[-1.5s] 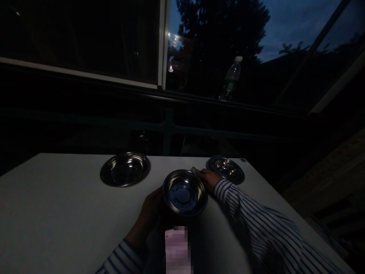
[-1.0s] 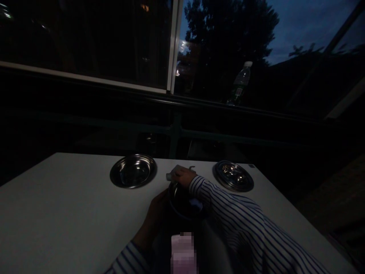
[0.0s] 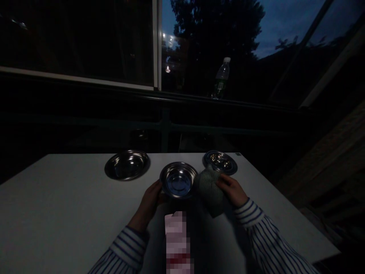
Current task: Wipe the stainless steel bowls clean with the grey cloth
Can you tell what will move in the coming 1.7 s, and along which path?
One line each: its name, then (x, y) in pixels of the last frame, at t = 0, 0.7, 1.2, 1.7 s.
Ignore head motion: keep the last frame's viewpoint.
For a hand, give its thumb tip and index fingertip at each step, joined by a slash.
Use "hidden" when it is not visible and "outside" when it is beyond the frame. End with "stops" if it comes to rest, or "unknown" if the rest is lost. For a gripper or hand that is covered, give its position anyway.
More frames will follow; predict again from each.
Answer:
stainless steel bowl: hidden (179, 181) (180, 181) (185, 170)
grey cloth: (210, 191) (222, 215) stops
right hand: (214, 182)/(209, 177) (235, 203)/(233, 195) (198, 187)/(199, 190) (199, 173)/(198, 174)

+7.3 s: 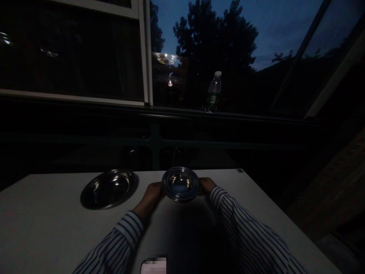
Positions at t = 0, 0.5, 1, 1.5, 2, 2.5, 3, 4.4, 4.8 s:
stainless steel bowl: hidden (208, 180) (214, 181) stops
grey cloth: hidden hidden hidden (209, 231) (197, 233) (194, 229) (195, 233) stops

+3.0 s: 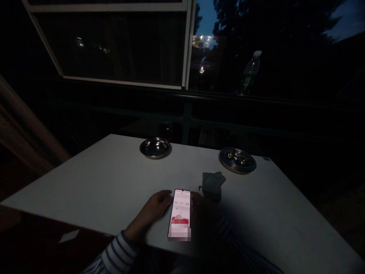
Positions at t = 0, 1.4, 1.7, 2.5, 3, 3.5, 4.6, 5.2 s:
stainless steel bowl: (155, 148) (155, 148) (154, 148) (152, 146) (151, 147) (151, 146) (154, 146) (155, 138)
left hand: (173, 196)/(174, 193) (139, 150)/(141, 152) (141, 151)/(143, 151) unknown
right hand: (187, 199)/(185, 194) (172, 156)/(174, 156) (168, 149)/(169, 146) (150, 160)/(153, 158) (150, 159)/(152, 157) (150, 158)/(152, 156) (168, 145)/(170, 144) (173, 136)/(173, 138)

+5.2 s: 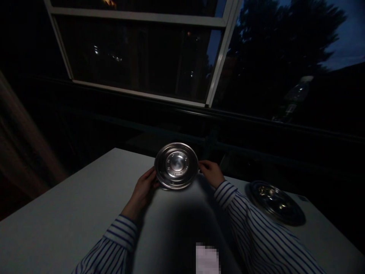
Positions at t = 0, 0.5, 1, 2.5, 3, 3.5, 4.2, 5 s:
stainless steel bowl: (177, 166) (204, 177) (218, 199) (245, 204) stops
grey cloth: hidden (253, 250) (253, 250) (262, 232) (225, 197) (226, 197) (223, 190) (237, 193)
left hand: (158, 172)/(159, 166) (182, 177)/(182, 172) (199, 196)/(197, 191) (256, 208)/(250, 192) (221, 180)/(220, 178) (225, 190)/(222, 180) (217, 177)/(214, 173) (209, 176)/(205, 174)
right hand: (196, 163)/(196, 164) (221, 175)/(221, 176) (233, 200)/(232, 198) (267, 212)/(259, 209) (240, 189)/(233, 181) (238, 190)/(235, 189) (229, 202)/(222, 190) (241, 192)/(232, 178)

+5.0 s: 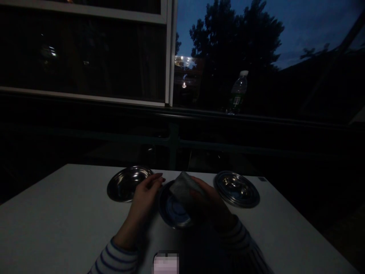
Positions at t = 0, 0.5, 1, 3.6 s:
stainless steel bowl: (179, 204) (179, 204) (181, 203) (175, 212)
grey cloth: (187, 192) (202, 219) hidden (181, 231)
left hand: (164, 179)/(164, 176) (168, 204)/(167, 198) (165, 208)/(165, 194) (158, 197)/(168, 191)
right hand: (192, 190)/(185, 176) (197, 214)/(189, 201) unknown

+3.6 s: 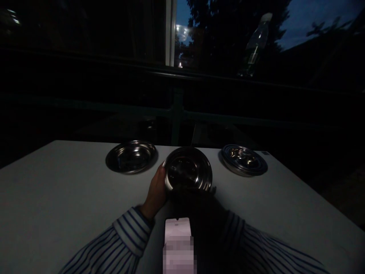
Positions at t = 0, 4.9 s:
left hand: (163, 166)/(173, 162) (159, 163)/(169, 172)

